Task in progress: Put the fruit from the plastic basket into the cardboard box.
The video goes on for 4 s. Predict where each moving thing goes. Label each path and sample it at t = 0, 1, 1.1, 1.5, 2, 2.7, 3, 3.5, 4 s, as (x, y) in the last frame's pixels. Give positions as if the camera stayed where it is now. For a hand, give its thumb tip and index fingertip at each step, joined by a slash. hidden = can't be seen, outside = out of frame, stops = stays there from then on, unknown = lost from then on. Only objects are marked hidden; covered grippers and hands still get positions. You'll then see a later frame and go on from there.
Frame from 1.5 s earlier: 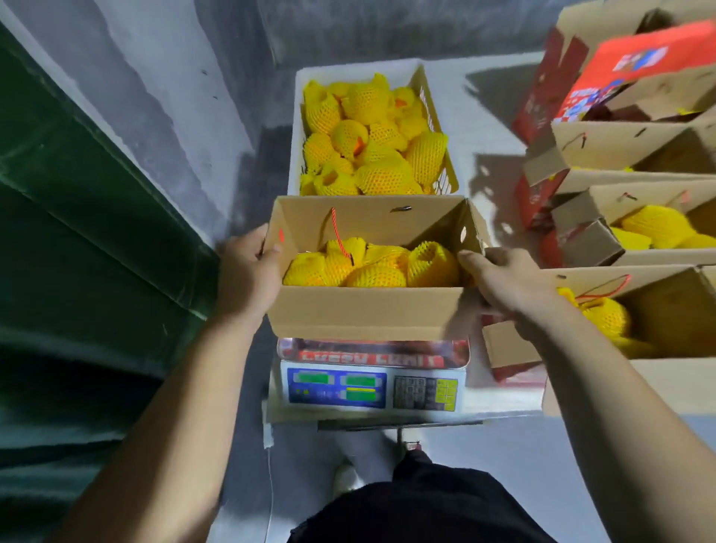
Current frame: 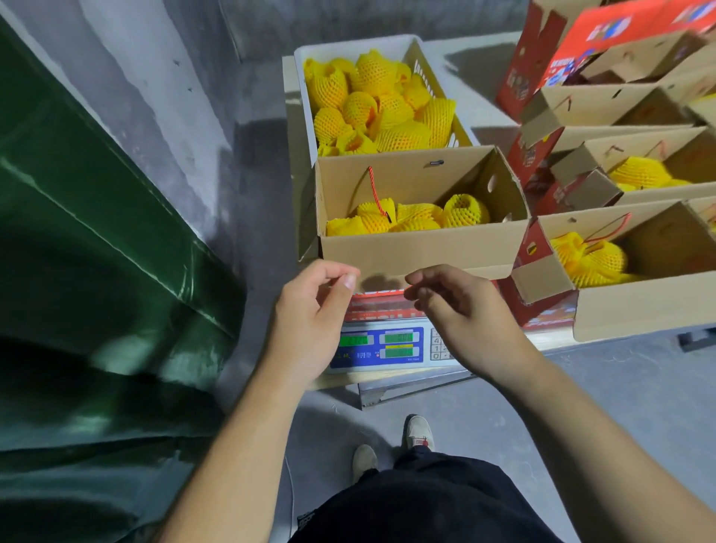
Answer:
fruit in yellow foam net: (403, 138) (392, 152) (389, 156) (408, 111) (417, 156) (403, 196) stops
left hand: (347, 275)/(356, 273) (408, 140)/(416, 134) (405, 142)/(412, 135) (400, 144)/(406, 129) (409, 106)/(409, 111) (366, 181)/(382, 168) (370, 195)/(380, 190) (374, 209)/(378, 224) (394, 172)/(404, 169)
right hand: (427, 292)/(410, 282) (393, 166)/(383, 131) (392, 176)/(383, 139) (401, 115)/(414, 95) (424, 88)/(417, 96) (396, 186)/(393, 163) (387, 208)/(375, 185) (395, 226)/(368, 202) (415, 168)/(392, 153)

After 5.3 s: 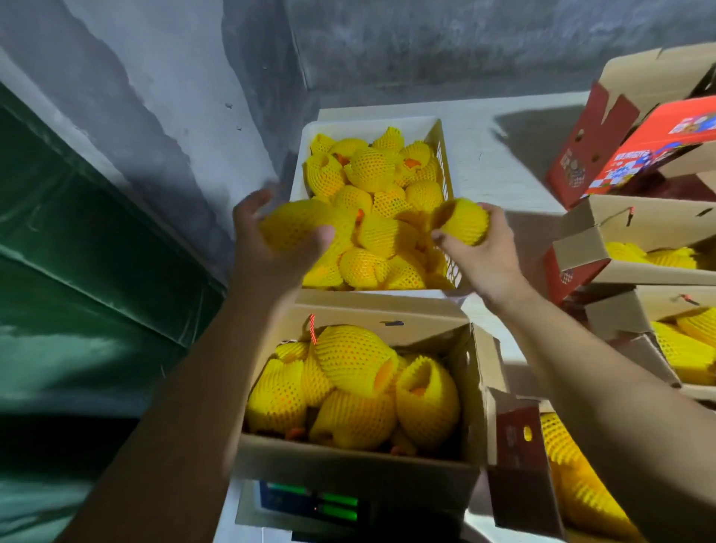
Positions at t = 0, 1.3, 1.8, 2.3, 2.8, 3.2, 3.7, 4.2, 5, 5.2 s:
fruit in yellow foam net: (298, 228) hidden (303, 403) stops
fruit in yellow foam net: (461, 222) (234, 470) (306, 364) (281, 350) stops
left hand: (325, 231)/(273, 192) outside outside/(90, 474) (112, 481)/(138, 436) (130, 511)/(160, 471) outside/(141, 527) (178, 475)/(197, 456) (305, 298)/(322, 281) (365, 221)/(359, 195) (370, 224)/(358, 185)
right hand: (432, 235)/(464, 210) outside/(171, 506) (191, 485)/(281, 381) (225, 425)/(244, 360) (165, 524)/(170, 465) outside/(160, 504) (224, 475)/(215, 444) (372, 258)/(375, 232) (381, 279)/(387, 226) (382, 275)/(390, 224)

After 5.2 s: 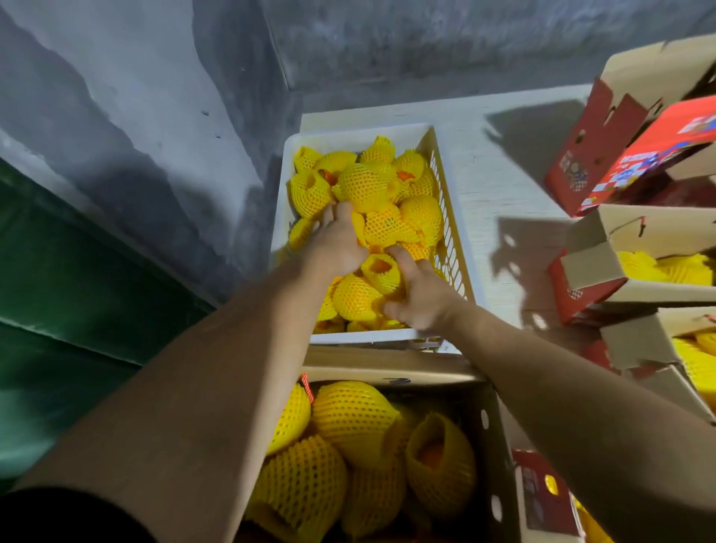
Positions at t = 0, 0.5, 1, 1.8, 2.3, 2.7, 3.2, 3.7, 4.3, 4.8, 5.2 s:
fruit in yellow foam net: (347, 230) (346, 233) (347, 348) hidden hidden hidden (420, 431) (530, 455) outside outside outside
fruit in yellow foam net: (385, 274) (393, 264) (475, 267) (237, 515) outside outside (215, 462) (404, 502) stops
left hand: (363, 250)/(347, 206) (362, 253)/(346, 210) (347, 391)/(328, 296) outside outside outside outside/(155, 501) (297, 506)/(282, 396) outside outside outside
right hand: (380, 308)/(385, 249) (380, 290)/(401, 241) (451, 316)/(444, 290) outside unknown

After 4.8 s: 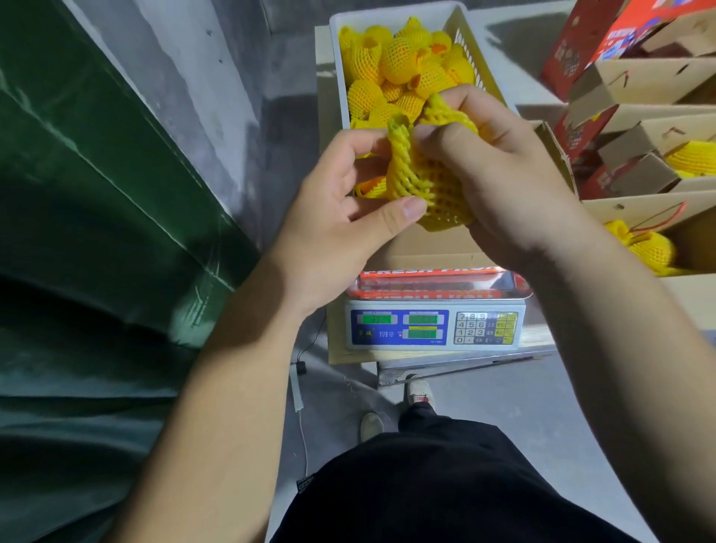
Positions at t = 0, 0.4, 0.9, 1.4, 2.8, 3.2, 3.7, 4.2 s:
fruit in yellow foam net: (431, 166) (384, 161) (412, 74) (406, 75) hidden hidden hidden hidden
fruit in yellow foam net: (502, 177) (502, 177) (528, 87) (465, 67) hidden hidden hidden hidden
fruit in yellow foam net: hidden hidden hidden hidden (497, 46) (519, 130) hidden hidden
fruit in yellow foam net: hidden hidden hidden hidden (545, 3) (511, 51) (394, 135) (403, 175)
left hand: (419, 196)/(398, 146) (407, 171)/(365, 136) (433, 58)/(393, 55) (430, 65)/(413, 49) (527, 52)/(493, 33) (467, 90)/(444, 72) (388, 166)/(357, 111) (349, 151)/(352, 135)
right hand: (418, 134)/(424, 135) (480, 137)/(501, 112) (534, 61)/(522, 77) (460, 61)/(459, 58) outside (506, 22)/(488, 38) (401, 81)/(366, 143) (398, 105)/(347, 144)

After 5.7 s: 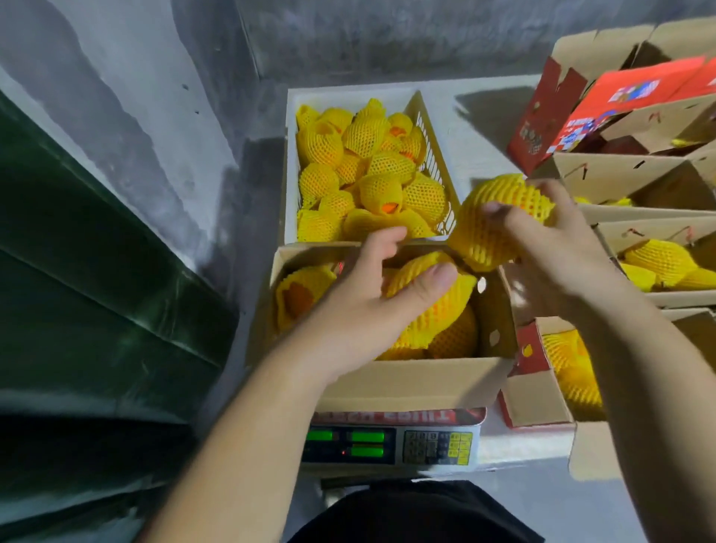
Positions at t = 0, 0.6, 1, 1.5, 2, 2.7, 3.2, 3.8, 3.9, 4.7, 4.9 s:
fruit in yellow foam net: (498, 222) (354, 286) (294, 355) (301, 355) (329, 260) (361, 199) (382, 222) (349, 167) stops
fruit in yellow foam net: hidden hidden hidden hidden hidden hidden (340, 162) (349, 207) (352, 213) (401, 202) (403, 233)
left hand: (445, 262)/(410, 218) (320, 325)/(307, 262) (255, 401)/(254, 325) (272, 430)/(268, 326) (274, 278)/(294, 263) (362, 234)/(315, 177) (403, 254)/(362, 176) (372, 230)/(361, 194) (375, 242)/(362, 200) (415, 190)/(393, 166) (397, 206)/(396, 185)
right hand: (484, 209)/(502, 193) (327, 311)/(347, 263) (264, 350)/(289, 332) (294, 333)/(283, 348) (299, 262)/(307, 255) (336, 178)/(335, 179) (458, 351)/(427, 286) (438, 294)/(412, 239) (435, 298)/(410, 246) (406, 250)/(421, 163) (373, 268)/(390, 195)

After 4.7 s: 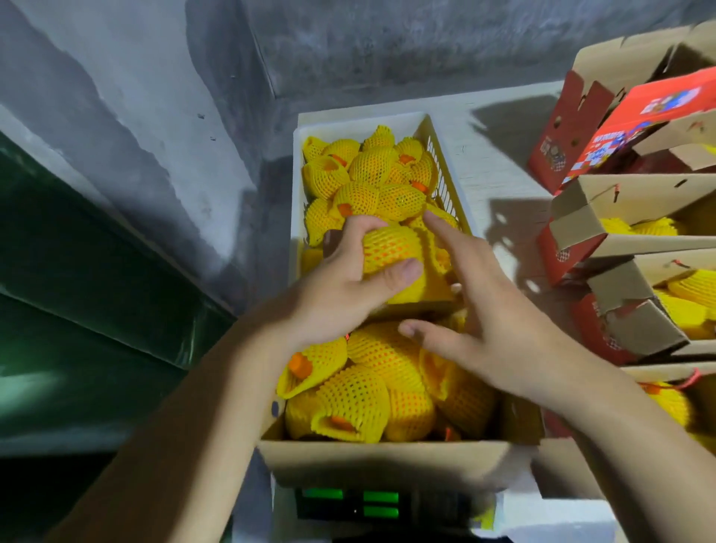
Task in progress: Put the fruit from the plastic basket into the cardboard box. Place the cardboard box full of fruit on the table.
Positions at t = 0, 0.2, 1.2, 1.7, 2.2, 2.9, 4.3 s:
open cardboard box with red string handle: (397, 397) (397, 397) (397, 397) (397, 397) (393, 390) outside hidden
fruit in yellow foam net: (401, 266) (402, 307) hidden hidden (425, 377) stops
left hand: (414, 260)/(392, 224) (390, 290)/(394, 249) (266, 478)/(291, 456) (270, 457)/(284, 424) (288, 385)/(304, 363) (271, 475)/(314, 472) outside
right hand: (406, 325)/(422, 224) (367, 354)/(387, 263) (267, 508)/(268, 435) (313, 483)/(301, 424) (518, 401)/(509, 347) outside unknown

